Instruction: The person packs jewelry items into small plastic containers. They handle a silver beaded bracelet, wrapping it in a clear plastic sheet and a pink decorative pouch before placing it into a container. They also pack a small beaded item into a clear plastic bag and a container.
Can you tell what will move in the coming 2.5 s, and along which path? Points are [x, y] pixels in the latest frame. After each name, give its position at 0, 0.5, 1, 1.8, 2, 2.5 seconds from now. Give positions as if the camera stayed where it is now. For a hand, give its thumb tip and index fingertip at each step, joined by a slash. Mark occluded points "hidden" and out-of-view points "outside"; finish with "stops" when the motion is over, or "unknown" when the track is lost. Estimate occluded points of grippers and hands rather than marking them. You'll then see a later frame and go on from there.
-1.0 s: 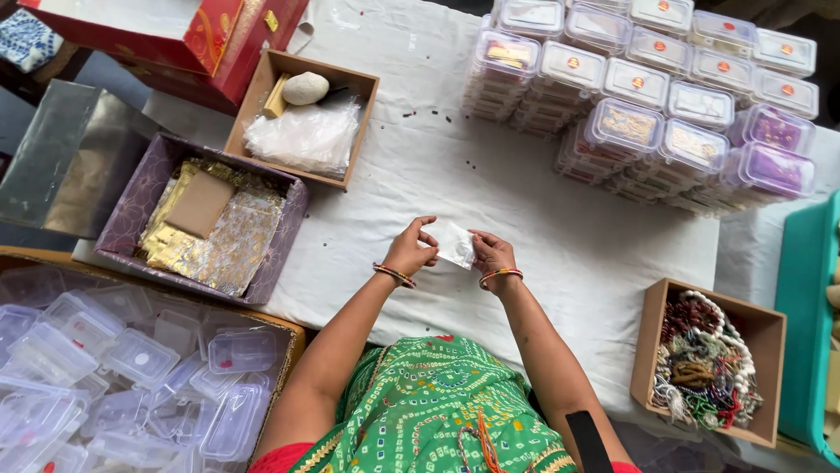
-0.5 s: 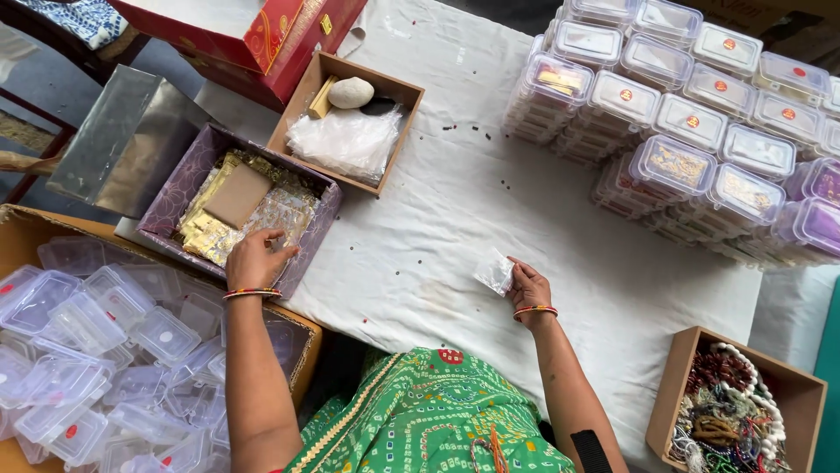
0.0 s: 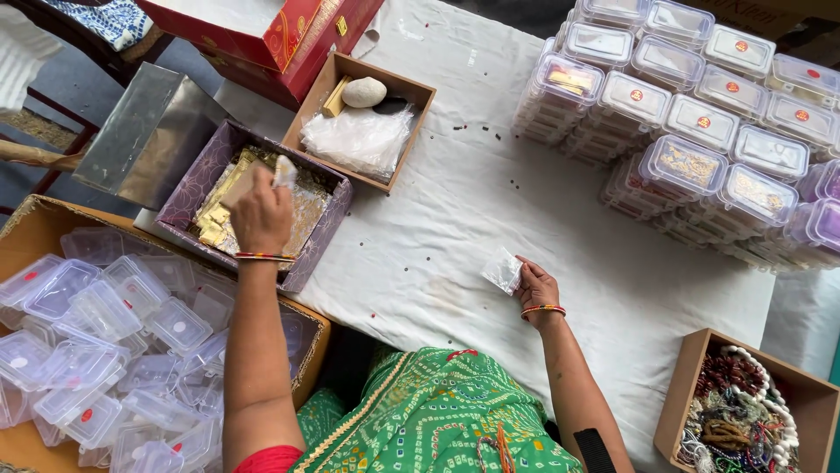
small clear plastic packet: [501, 271] [525, 266] [532, 276] [533, 278] [524, 276] [511, 260]
gold and silver patterned pouch: [299, 204] [465, 237] [462, 222] [446, 217] [453, 219] [464, 225]
left hand: [272, 181]/[272, 187] [451, 206]/[448, 202] [432, 184]/[435, 182] [471, 253]/[470, 248] [483, 249]/[482, 247] [479, 261]/[494, 248]
right hand: [525, 263]/[515, 256] [550, 264]/[541, 258] [559, 274]/[551, 267] [559, 275]/[549, 267] [551, 272]/[541, 265] [532, 256]/[530, 251]

